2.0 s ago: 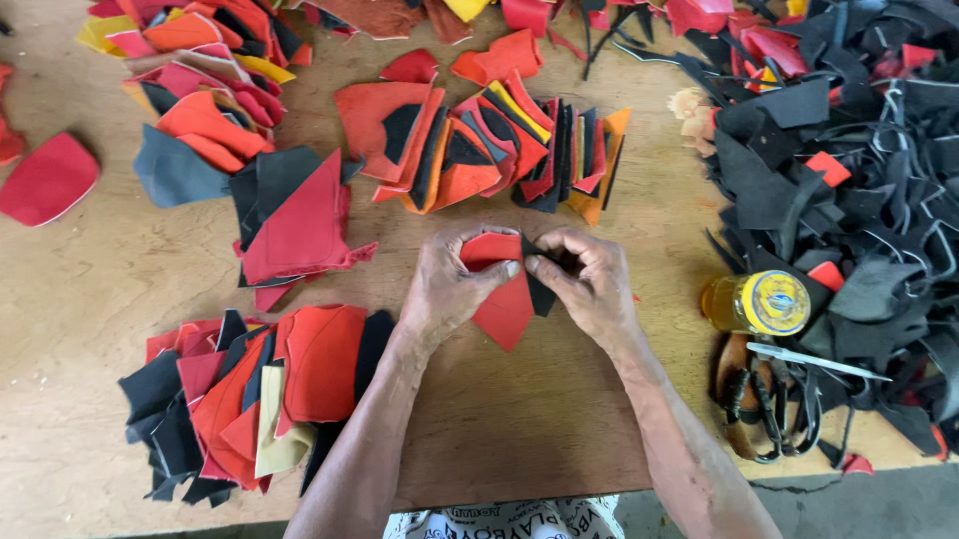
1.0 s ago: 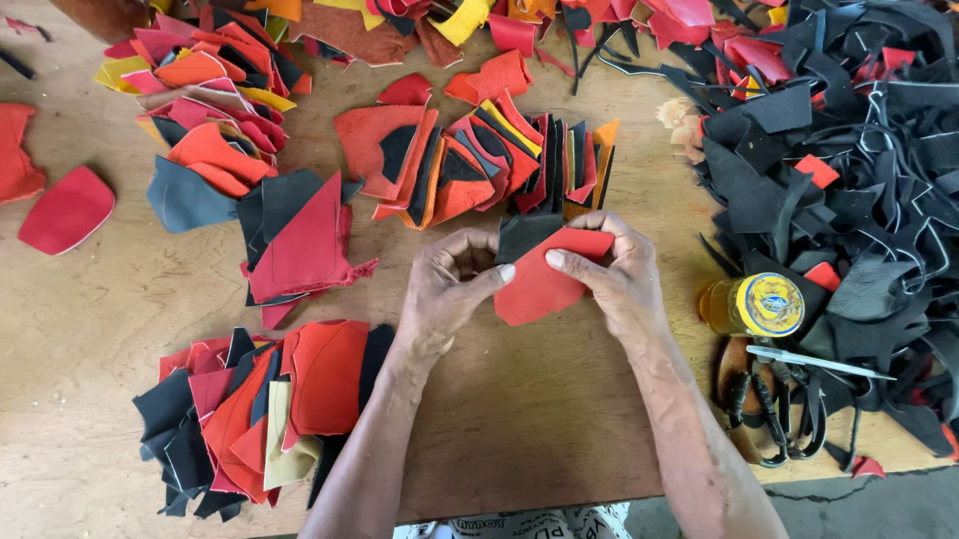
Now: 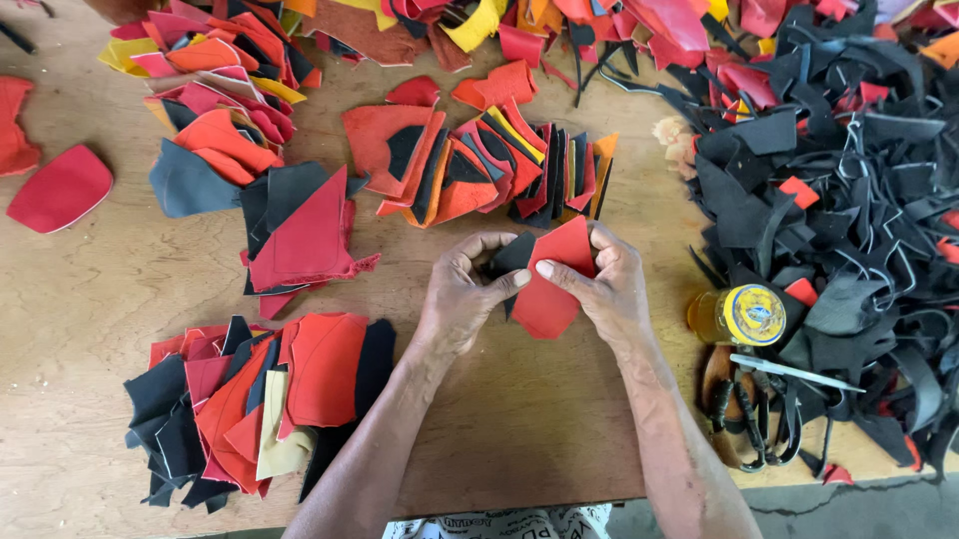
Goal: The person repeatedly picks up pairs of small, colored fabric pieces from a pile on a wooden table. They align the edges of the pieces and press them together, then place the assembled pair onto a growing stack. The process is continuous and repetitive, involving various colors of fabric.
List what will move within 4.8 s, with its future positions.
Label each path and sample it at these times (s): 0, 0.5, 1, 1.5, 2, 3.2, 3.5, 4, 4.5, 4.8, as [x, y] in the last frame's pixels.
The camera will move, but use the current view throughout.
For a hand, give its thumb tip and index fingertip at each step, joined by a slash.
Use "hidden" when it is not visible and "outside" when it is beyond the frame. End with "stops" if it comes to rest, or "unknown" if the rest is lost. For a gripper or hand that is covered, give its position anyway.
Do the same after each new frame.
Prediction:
right hand: [541, 269]/[552, 245] [541, 269]/[548, 250] [544, 261]/[553, 245] [541, 258]/[553, 245] [543, 260]/[552, 248] [539, 263]/[553, 252] [543, 260]/[547, 259] [535, 262]/[546, 258] [546, 250]/[555, 245] [529, 273]/[549, 245]

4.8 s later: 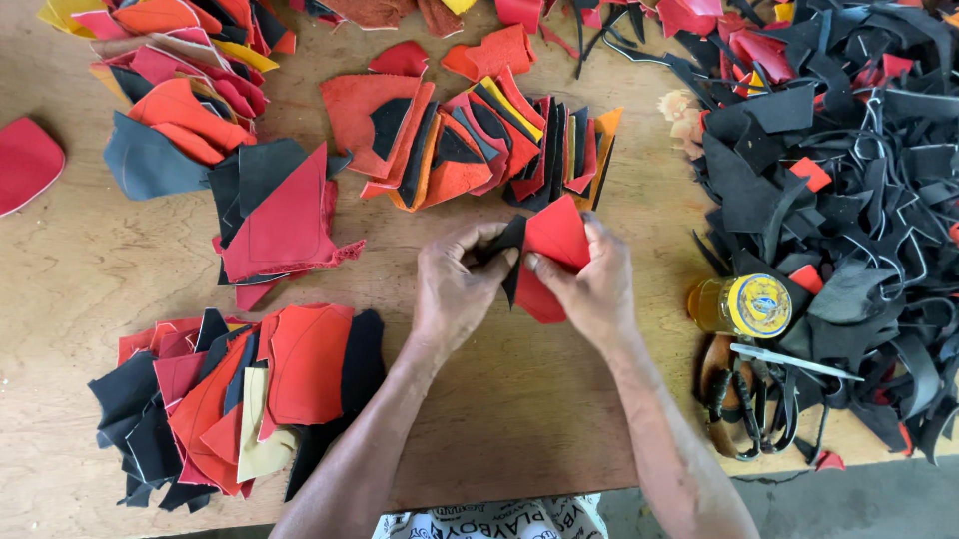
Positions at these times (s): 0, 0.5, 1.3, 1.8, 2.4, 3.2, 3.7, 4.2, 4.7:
red and black joined leather piece: [544, 260] [545, 261] [543, 329] [535, 343] [534, 344] [534, 307] [541, 313] [541, 335] [578, 270]
small red triangular leather scrap: hidden hidden [599, 295] [524, 281] [525, 286] [522, 331] [539, 346] [574, 233] [576, 237]
left hand: [515, 253]/[517, 231] [515, 256]/[518, 233] [491, 336]/[495, 293] [495, 342]/[496, 321] [494, 342]/[492, 322] [494, 342]/[494, 322] [512, 369]/[499, 317] [506, 375]/[492, 313] [502, 330]/[499, 295]
right hand: [526, 260]/[547, 230] [531, 252]/[547, 227] [601, 308]/[610, 282] [532, 298]/[543, 287] [531, 307]/[539, 301] [539, 352]/[532, 334] [563, 351]/[550, 332] [565, 242]/[581, 230] [608, 255]/[617, 232]

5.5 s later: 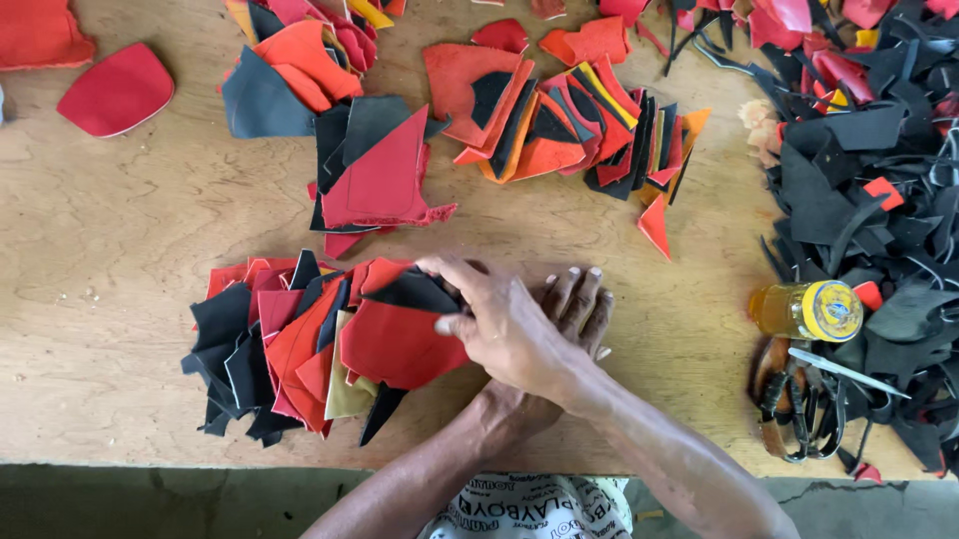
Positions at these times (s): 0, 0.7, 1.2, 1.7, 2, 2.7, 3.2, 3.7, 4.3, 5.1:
orange leather piece: [688, 141] [688, 141] [688, 141] [688, 141] [688, 141] [704, 151] [692, 180] [737, 164] [634, 169] [571, 161]
dark brown leather piece: [680, 175] [680, 175] [680, 175] [680, 175] [680, 175] [696, 173] [711, 180] [745, 196] [613, 202] [630, 214]
left hand: [581, 343]/[590, 296] [589, 349]/[592, 292] [575, 210]/[553, 160] [571, 118]/[537, 67] [601, 140]/[584, 94] [667, 206]/[690, 148] [658, 206]/[702, 154] [674, 211]/[721, 135] [630, 171]/[632, 163] [584, 171]/[558, 157]
right hand: [443, 317]/[427, 261] [421, 334]/[387, 248] [630, 243]/[617, 212] [680, 206]/[727, 158] [656, 202]/[719, 147] [699, 212]/[739, 145] [724, 203]/[740, 172] [769, 192]/[784, 187] [660, 224]/[670, 174] [660, 226]/[681, 195]

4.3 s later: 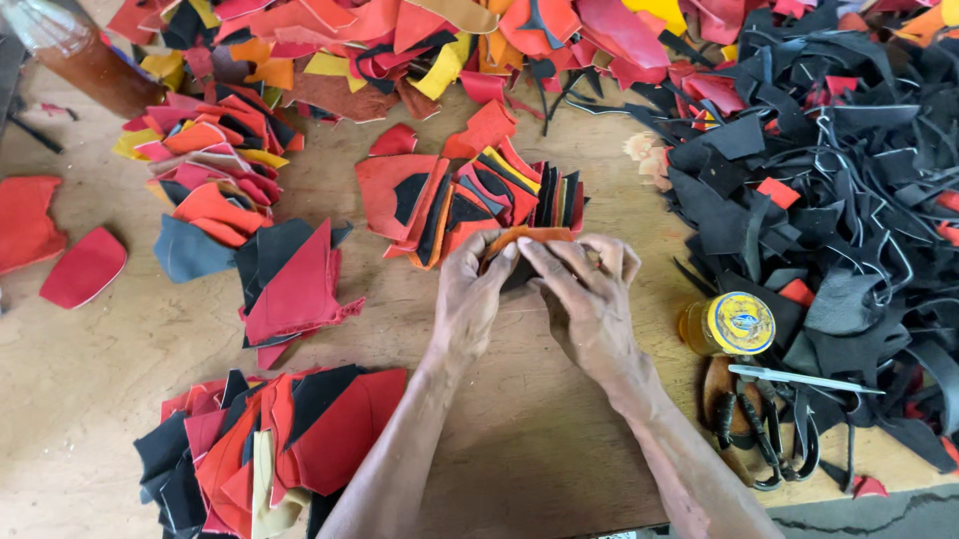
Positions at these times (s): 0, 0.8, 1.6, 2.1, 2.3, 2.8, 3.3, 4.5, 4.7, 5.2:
orange leather piece: [527, 238] [471, 243] [484, 292] [488, 295] [487, 294] [488, 293] [473, 282] [469, 282] [469, 282] [479, 304]
dark brown leather piece: [523, 269] [534, 279] [536, 271] [528, 271] [528, 271] [529, 270] [515, 264] [512, 266] [512, 267] [522, 292]
left hand: [515, 245]/[521, 235] [469, 255]/[445, 248] [485, 262]/[489, 242] [488, 267]/[487, 241] [489, 268]/[488, 241] [491, 266]/[491, 239] [480, 258]/[477, 232] [475, 260]/[473, 233] [474, 259]/[471, 234] [492, 276]/[493, 261]
right hand: [546, 288]/[529, 246] [538, 292]/[550, 261] [534, 273]/[542, 237] [525, 277]/[537, 240] [525, 276]/[538, 241] [527, 274]/[538, 241] [514, 265]/[527, 233] [511, 269]/[524, 234] [509, 269]/[520, 232] [514, 271]/[512, 254]

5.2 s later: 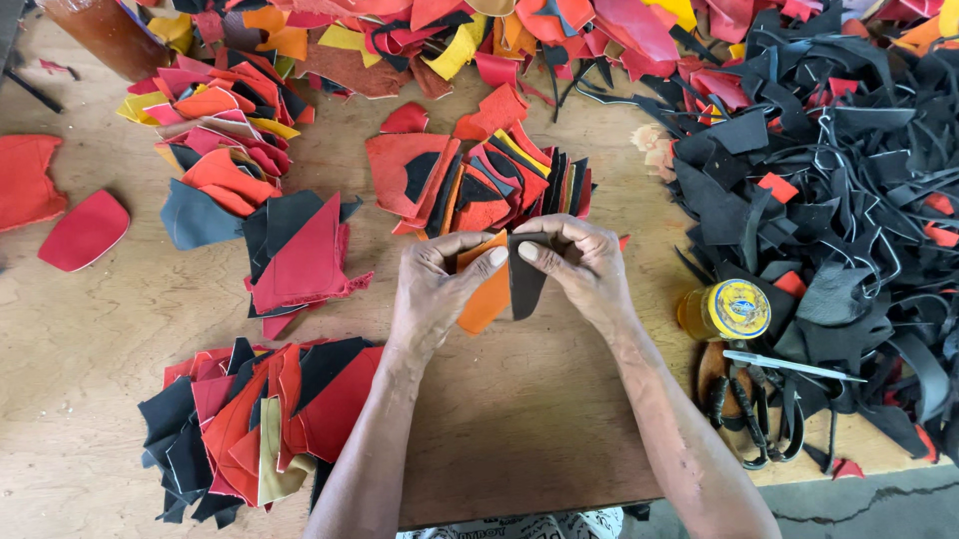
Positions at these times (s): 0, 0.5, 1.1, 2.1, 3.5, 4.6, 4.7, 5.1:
orange leather piece: [484, 284] [485, 288] [491, 286] [499, 296] [537, 256] [536, 273] stops
dark brown leather piece: [526, 275] [525, 279] [530, 275] [534, 278] [499, 253] [500, 271] stops
left hand: [501, 254]/[501, 241] [503, 251]/[506, 247] [507, 257]/[509, 238] [506, 269]/[507, 240] [506, 260]/[502, 236] [509, 274]/[511, 252] stops
right hand: [523, 251]/[520, 235] [520, 255]/[523, 240] [527, 251]/[523, 232] [521, 259]/[529, 240] [529, 261]/[534, 235] [532, 267]/[525, 241] stops

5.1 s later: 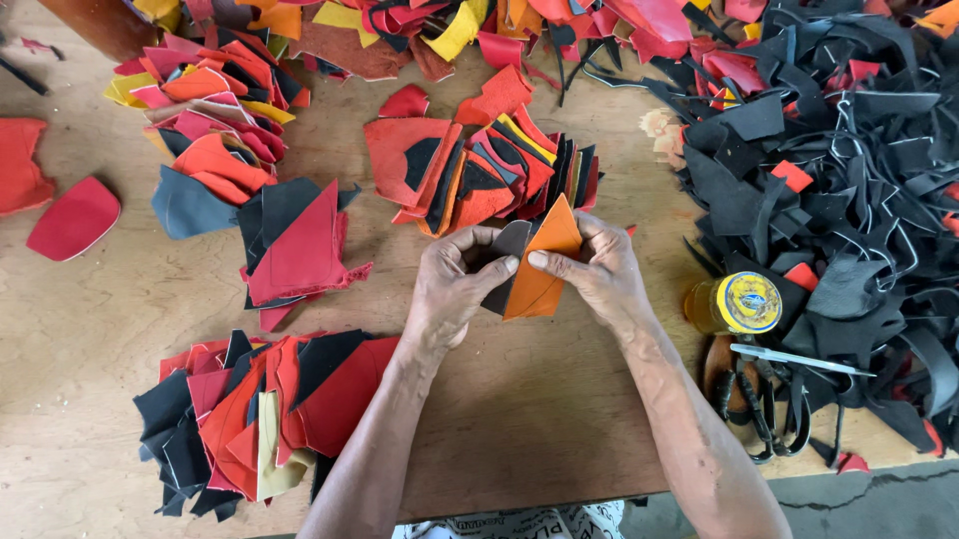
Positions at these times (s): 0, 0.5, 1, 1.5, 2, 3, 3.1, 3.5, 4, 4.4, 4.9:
orange leather piece: [544, 260] [541, 261] [538, 263] [536, 267] [535, 266] [533, 268] [534, 269] [532, 272] [534, 272] [533, 273] [528, 279]
dark brown leather piece: [506, 260] [505, 262] [500, 272] [499, 276] [498, 276] [496, 283] [496, 284] [495, 285] [496, 287] [495, 289] [495, 295]
right hand: [534, 259]/[539, 233] [529, 262]/[537, 241] [532, 256]/[538, 240] [530, 251]/[534, 239] [529, 252]/[534, 240] [527, 253]/[529, 243] [528, 252]/[529, 243] [526, 255]/[530, 247] [526, 255]/[531, 248] [525, 256]/[532, 246] [528, 254]/[529, 254]

